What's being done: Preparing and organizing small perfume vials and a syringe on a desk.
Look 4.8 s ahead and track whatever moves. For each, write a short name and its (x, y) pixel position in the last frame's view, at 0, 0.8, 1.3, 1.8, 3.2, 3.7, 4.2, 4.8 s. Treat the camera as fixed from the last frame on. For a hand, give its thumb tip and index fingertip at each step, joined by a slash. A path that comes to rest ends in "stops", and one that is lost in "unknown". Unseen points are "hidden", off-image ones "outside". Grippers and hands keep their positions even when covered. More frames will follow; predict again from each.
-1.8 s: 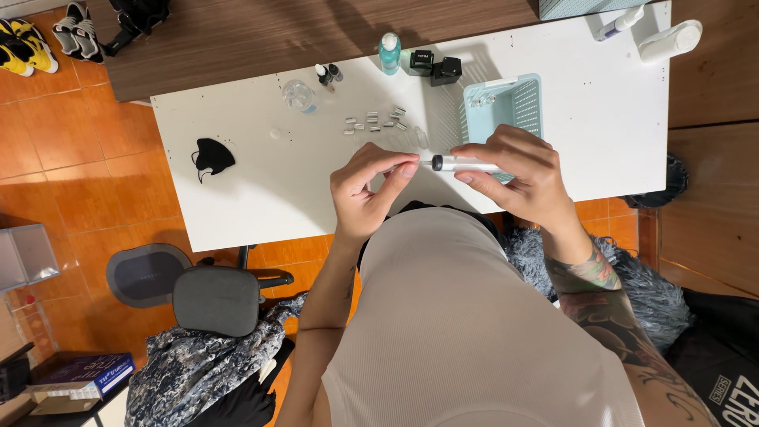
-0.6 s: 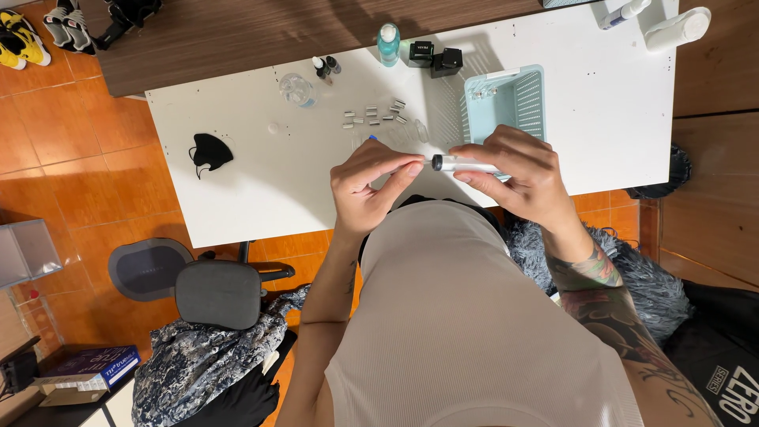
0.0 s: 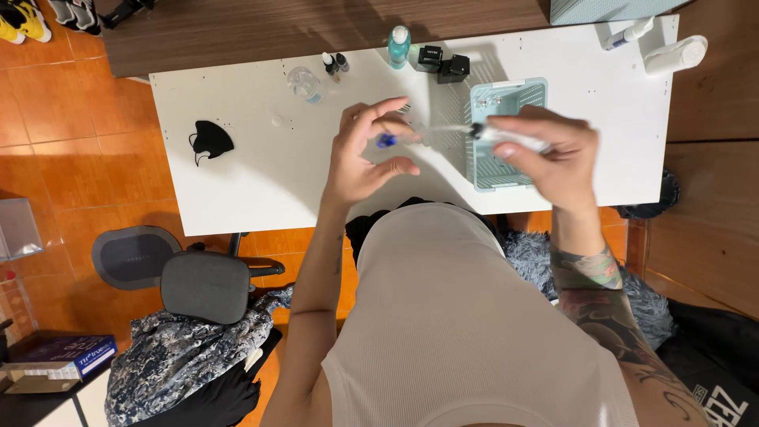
clear plastic syringe: (510, 138) (510, 135) (489, 144) (494, 140) (414, 152) (417, 156) (423, 164) (424, 165)
blue adapter with clear tube: (387, 140) (400, 138) (394, 148) (391, 135) (339, 139) (336, 133) (336, 135) (337, 140)
left hand: (425, 172)/(406, 106) (409, 147)/(412, 128) (399, 154)/(402, 135) (394, 144)/(396, 124) (399, 156)/(402, 119) (404, 160)/(416, 136) (402, 163)/(414, 147) (399, 167)/(411, 150)
right hand: (485, 148)/(487, 124) (493, 145)/(495, 123) (475, 156)/(473, 137) (478, 153)/(476, 133) (452, 159)/(461, 150) (450, 170)/(460, 166) (460, 179)/(472, 180) (476, 184)/(487, 184)

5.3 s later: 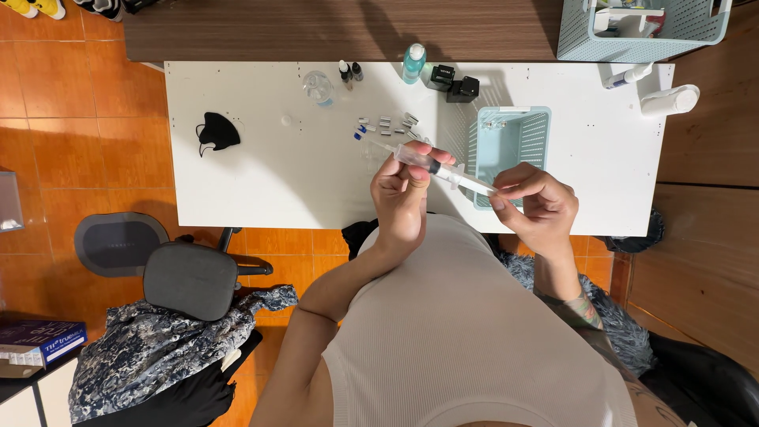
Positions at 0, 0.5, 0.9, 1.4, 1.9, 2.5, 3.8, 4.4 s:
clear plastic syringe: (444, 171) (459, 168) (466, 169) (464, 173) (463, 179) (457, 176) (448, 175) (449, 175)
blue adapter with clear tube: (358, 135) (366, 132) (370, 129) (371, 117) (378, 120) (373, 117) (375, 122) (376, 127)
left hand: (416, 168)/(429, 152) (429, 165)/(444, 146) (434, 163)/(448, 144) (454, 171)/(463, 140) (465, 184)/(472, 154) (456, 180)/(465, 153) (445, 178)/(454, 153) (446, 179)/(455, 154)
right hand: (492, 197)/(503, 198) (512, 199)/(525, 202) (519, 201)/(532, 205) (499, 206)/(511, 209) (484, 216)/(495, 215) (483, 212)/(494, 211) (475, 206)/(487, 205) (473, 202)/(486, 202)

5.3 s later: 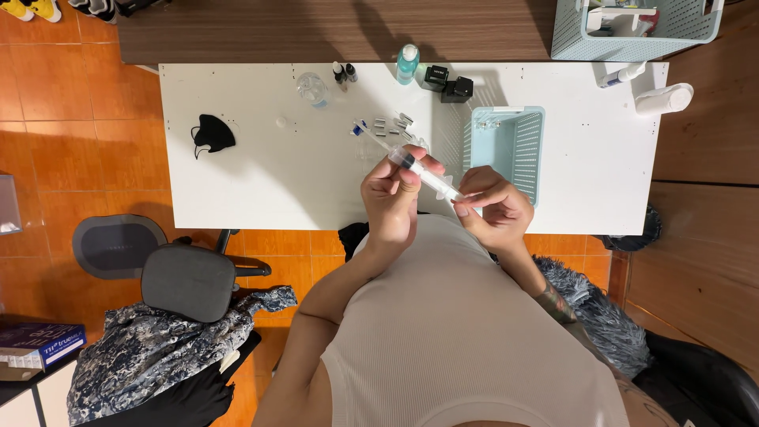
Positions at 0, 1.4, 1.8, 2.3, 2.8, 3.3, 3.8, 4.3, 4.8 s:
clear plastic syringe: (427, 178) (428, 181) (426, 181) (478, 171) (502, 125) (523, 117) (534, 119) (576, 71) (439, 125)
blue adapter with clear tube: (358, 129) (358, 128) (355, 128) (391, 141) (422, 155) (448, 165) (426, 170) (404, 175) (390, 135)
left hand: (407, 173)/(423, 155) (398, 172)/(415, 156) (393, 170)/(408, 153) (429, 158)/(444, 142) (430, 160)/(432, 139) (452, 167)/(455, 163) (456, 180)/(464, 176) (437, 166)/(442, 156) (374, 73)/(388, 59)
right hand: (453, 205)/(468, 206) (471, 219)/(482, 222) (470, 221)/(482, 223) (453, 188)/(469, 143) (473, 148)/(467, 127) (511, 140)/(479, 129) (525, 139)/(494, 134) (566, 108)/(541, 92) (403, 149)/(402, 108)

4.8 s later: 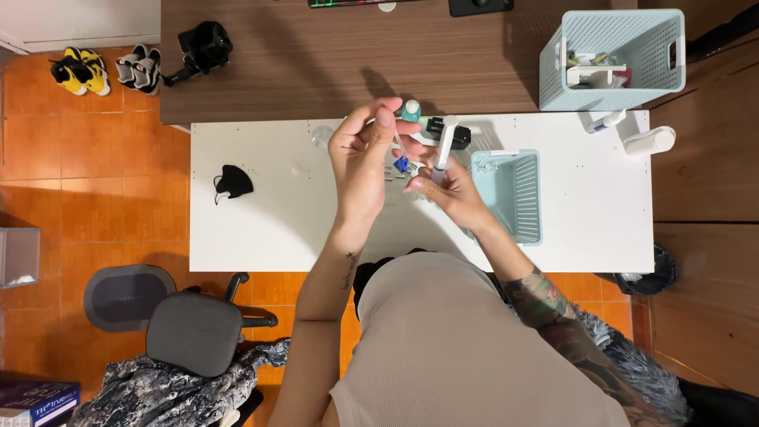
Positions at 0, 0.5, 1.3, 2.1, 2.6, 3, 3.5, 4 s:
clear plastic syringe: (442, 160) (438, 166) (437, 169) (434, 171) (449, 169) (469, 191) (456, 198) (457, 210)
blue adapter with clear tube: (401, 164) (405, 170) (412, 180) (415, 187) (346, 208) (331, 225) stops
left hand: (386, 113)/(397, 103) (378, 134)/(399, 111) (407, 176)/(425, 173) (411, 187)/(427, 186) (359, 196)/(360, 195) (341, 223)/(339, 222) (337, 233)/(336, 231) (378, 208)/(372, 209)
right hand: (411, 181)/(410, 147) (404, 187)/(401, 168) (415, 187)/(413, 179) (413, 195)/(417, 196) (442, 179)/(430, 178) (447, 192)/(449, 186) (454, 224)/(453, 184) (477, 220)/(449, 198)

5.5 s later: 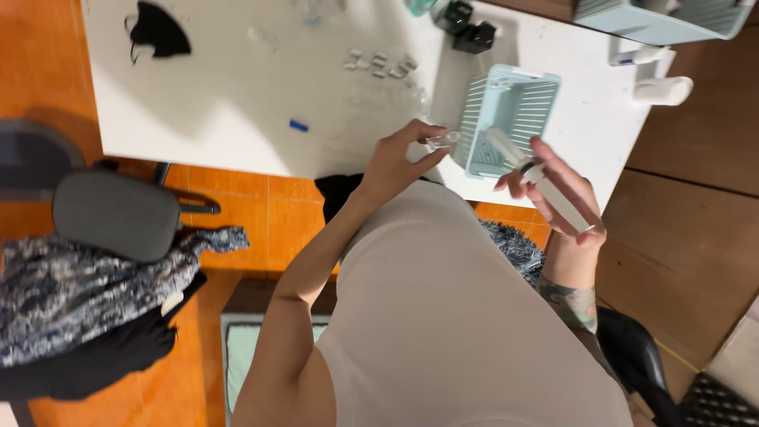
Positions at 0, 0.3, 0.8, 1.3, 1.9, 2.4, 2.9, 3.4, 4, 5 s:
clear plastic syringe: (536, 178) (547, 184) (570, 157) (584, 130) (594, 114) (603, 118) (601, 115) (571, 139) (576, 150) (570, 134)
small clear glass vial: (441, 141) (462, 135) (469, 136) (479, 126) (483, 116) (485, 117) (487, 116) (472, 141) (476, 144) (475, 130)
left hand: (446, 152)/(441, 136) (467, 148)/(458, 130) (474, 149)/(466, 131) (485, 136)/(489, 109) (491, 121)/(495, 100) (493, 124)/(499, 101) (497, 125)/(501, 102) (476, 147)/(479, 128) (481, 150)/(485, 129) (488, 137)/(493, 115)
right hand: (575, 252)/(534, 146) (616, 264)/(535, 160) (682, 195)/(553, 136) (709, 144)/(561, 112) (730, 122)/(578, 103) (727, 118)/(576, 108) (721, 113)/(579, 106) (682, 140)/(551, 127) (666, 157)/(560, 132) (656, 141)/(555, 123)

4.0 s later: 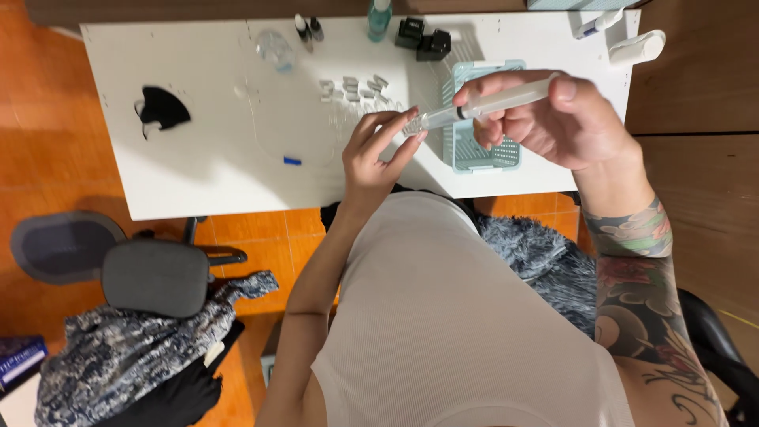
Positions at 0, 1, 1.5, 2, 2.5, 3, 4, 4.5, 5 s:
clear plastic syringe: (486, 104) (478, 92) (475, 94) (476, 93) (455, 40) (276, 18) (271, 34) stops
small clear glass vial: (413, 126) (408, 114) (412, 113) (415, 113) (383, 112) (328, 125) (336, 115) (340, 114) (345, 112)
left hand: (421, 131)/(414, 110) (424, 118)/(418, 96) (425, 118)/(420, 97) (427, 119)/(422, 96) (391, 117)/(383, 100) (335, 131)/(320, 112) (346, 123)/(331, 102) (347, 122)/(334, 101) (353, 120)/(338, 99)
right hand: (556, 87)/(475, 94) (542, 75)/(470, 88) (536, 76)/(474, 88) (533, 77)/(471, 90) (510, 27)/(455, 33) (283, 3)/(264, 16) (274, 18)/(264, 29) (271, 27)/(267, 26) (272, 34)/(266, 31)

